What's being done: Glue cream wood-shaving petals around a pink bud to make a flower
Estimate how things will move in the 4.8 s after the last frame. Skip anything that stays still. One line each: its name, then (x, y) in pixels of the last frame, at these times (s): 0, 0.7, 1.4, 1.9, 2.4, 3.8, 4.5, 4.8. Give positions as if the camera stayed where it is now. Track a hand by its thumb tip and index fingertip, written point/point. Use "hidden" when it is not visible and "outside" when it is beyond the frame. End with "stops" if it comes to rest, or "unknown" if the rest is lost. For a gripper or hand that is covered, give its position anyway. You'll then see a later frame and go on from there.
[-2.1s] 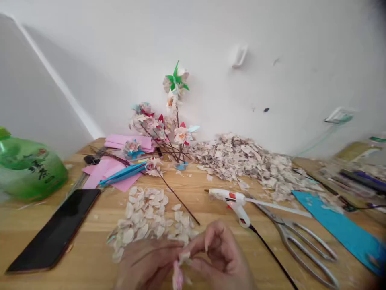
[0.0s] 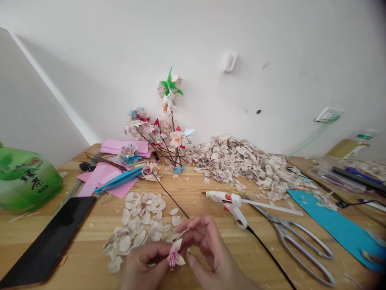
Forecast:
pink bud flower with cream petals: (174, 257) (172, 253) (172, 249) (166, 242) (170, 241) (139, 226) (130, 215) (124, 215)
left hand: (179, 256)/(178, 260) (177, 249)/(178, 261) (177, 253)/(176, 256) (173, 247)/(171, 247) (177, 247)/(171, 255) (152, 225)/(146, 230) (143, 215)/(130, 225) (141, 213)/(128, 223)
right hand: (185, 258)/(191, 232) (184, 259)/(186, 236) (181, 270)/(179, 235) (181, 280)/(185, 224) (181, 281)/(182, 230) (185, 226)/(191, 245) (159, 228)/(156, 219) (163, 224)/(152, 214)

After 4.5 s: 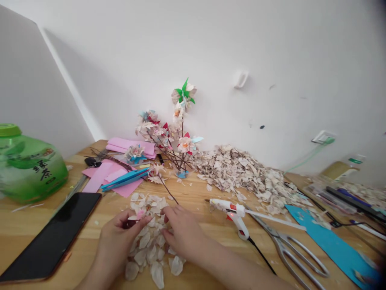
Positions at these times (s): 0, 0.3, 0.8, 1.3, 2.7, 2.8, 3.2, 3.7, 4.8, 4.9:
pink bud flower with cream petals: (139, 215) (134, 215) (137, 214) (131, 212) (142, 228) (143, 229) (150, 228) (152, 234) stops
cream wood-shaving petal: hidden hidden hidden hidden hidden (165, 227) (164, 229) (166, 237) stops
left hand: (153, 217)/(139, 226) (151, 214)/(137, 223) (154, 216)/(144, 221) (148, 209)/(139, 218) (155, 228)/(142, 242) (155, 229)/(142, 244) (162, 231)/(154, 240) (162, 235)/(155, 243) (165, 235)/(161, 238) (163, 234)/(158, 239)
right hand: (165, 231)/(162, 222) (168, 228)/(158, 216) (159, 241)/(153, 228) (176, 229)/(163, 213) (172, 240)/(165, 233) (175, 238)/(166, 227) (173, 235)/(177, 211) (170, 244)/(172, 212) (172, 243)/(176, 213) (171, 242)/(175, 212)

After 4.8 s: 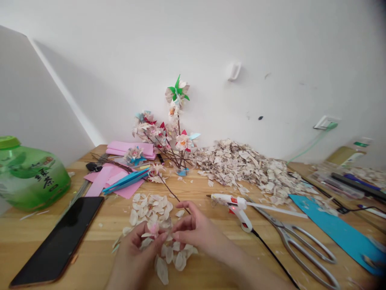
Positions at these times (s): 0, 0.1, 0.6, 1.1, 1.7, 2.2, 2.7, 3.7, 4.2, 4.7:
white hot glue gun: (233, 203) (233, 203) (233, 203) (232, 210) (231, 220) (214, 239) stops
cream wood-shaving petal: (169, 235) (169, 236) (170, 235) (169, 230) (166, 226) (168, 226) (168, 229) stops
left hand: (166, 233)/(162, 236) (165, 232)/(160, 237) (166, 231)/(160, 231) (166, 229)/(160, 233) (161, 225)/(156, 231) (164, 226)/(158, 230) (164, 227)/(159, 231) (167, 228)/(161, 230) (166, 230)/(162, 231) (164, 231)/(160, 232)
right hand: (173, 239)/(176, 210) (172, 239)/(176, 210) (182, 242)/(182, 216) unknown

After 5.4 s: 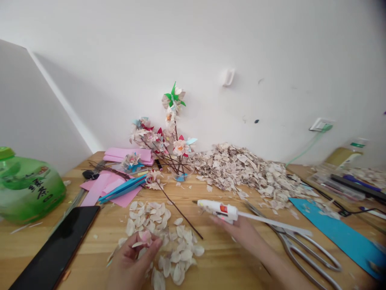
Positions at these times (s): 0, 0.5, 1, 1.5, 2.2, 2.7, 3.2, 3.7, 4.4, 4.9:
pink bud flower with cream petals: (144, 238) (144, 238) (163, 269) (176, 249) (204, 224) (208, 226) (205, 230) (204, 229) (201, 244) (202, 251)
white hot glue gun: (221, 210) (224, 203) stops
cream wood-shaving petal: (165, 239) (164, 239) hidden hidden (192, 235) (198, 232) (198, 234) (198, 232) (195, 242) (196, 248)
left hand: (160, 238)/(155, 240) (159, 238)/(155, 241) (168, 262)/(171, 264) (167, 255)/(166, 269) (190, 227)/(173, 217) (196, 227)/(181, 220) (197, 228)/(184, 222) (195, 226)/(184, 223) (200, 241)/(185, 222) (204, 243)/(189, 228)
right hand: (214, 217)/(210, 211) (225, 213)/(233, 211) (175, 275)/(172, 262) (176, 252)/(178, 249) (198, 235)/(209, 226) (202, 229)/(208, 229) (199, 232)/(207, 233) (197, 234)/(208, 231) (191, 255)/(210, 229) (197, 252)/(212, 235)

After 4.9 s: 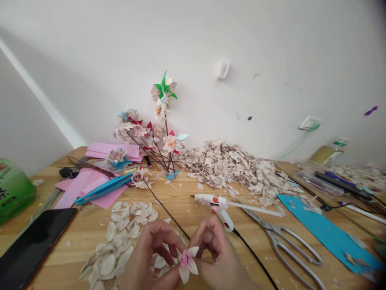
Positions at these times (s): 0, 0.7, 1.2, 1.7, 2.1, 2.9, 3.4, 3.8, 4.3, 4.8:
pink bud flower with cream petals: (186, 260) (183, 256) (182, 256) (183, 254) (183, 255) (182, 253) (188, 230) (194, 220) (186, 248) (176, 267)
small pile of cream petals: (125, 234) (125, 234) (125, 234) (125, 234) (125, 234) (125, 234) (125, 234) (131, 245) (130, 251) (120, 250)
left hand: (188, 252)/(173, 236) (187, 250)/(166, 233) (185, 249)/(166, 232) (187, 254)/(173, 227) (182, 253)/(168, 231) (182, 255)/(170, 228) (142, 230)/(141, 212) outside/(198, 271) (136, 231)/(145, 215) (127, 212)/(121, 206)
right hand: (182, 259)/(199, 240) (181, 256)/(191, 238) (176, 259)/(192, 236) (184, 259)/(190, 239) (184, 259)/(188, 242) (185, 256)/(188, 244) (191, 233)/(186, 230) (195, 225)/(193, 221) (189, 248)/(184, 248) (191, 263)/(178, 267)

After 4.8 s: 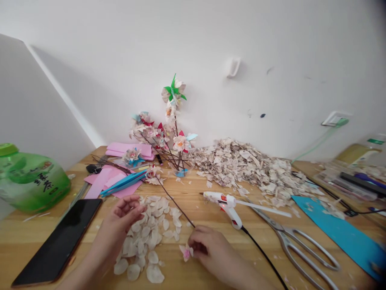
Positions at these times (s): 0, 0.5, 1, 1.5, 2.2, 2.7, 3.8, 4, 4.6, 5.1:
pink bud flower with cream petals: (186, 253) (187, 261) stops
white hot glue gun: (223, 201) (223, 201) (223, 201) (223, 201) (223, 201) (223, 201) (223, 201) (223, 201) (220, 233) (214, 242)
cream wood-shaving petal: hidden hidden (133, 208) (132, 199) (177, 253) (175, 250) (166, 238) (168, 238) (168, 235) (168, 234)
left hand: (144, 203)/(139, 199) (135, 201)/(133, 194) (137, 208)/(132, 204) (135, 205)/(133, 203) (171, 253)/(181, 236) (173, 248)/(167, 225) (167, 238)/(156, 216) (168, 237)/(156, 215) (167, 235)/(156, 215) (165, 234)/(155, 215)
right hand: (200, 252)/(188, 254) (208, 239)/(197, 236) (202, 226)/(194, 222) (199, 227)/(190, 223) (178, 265)/(176, 230) (183, 237)/(182, 225) (227, 246)/(233, 245) unknown

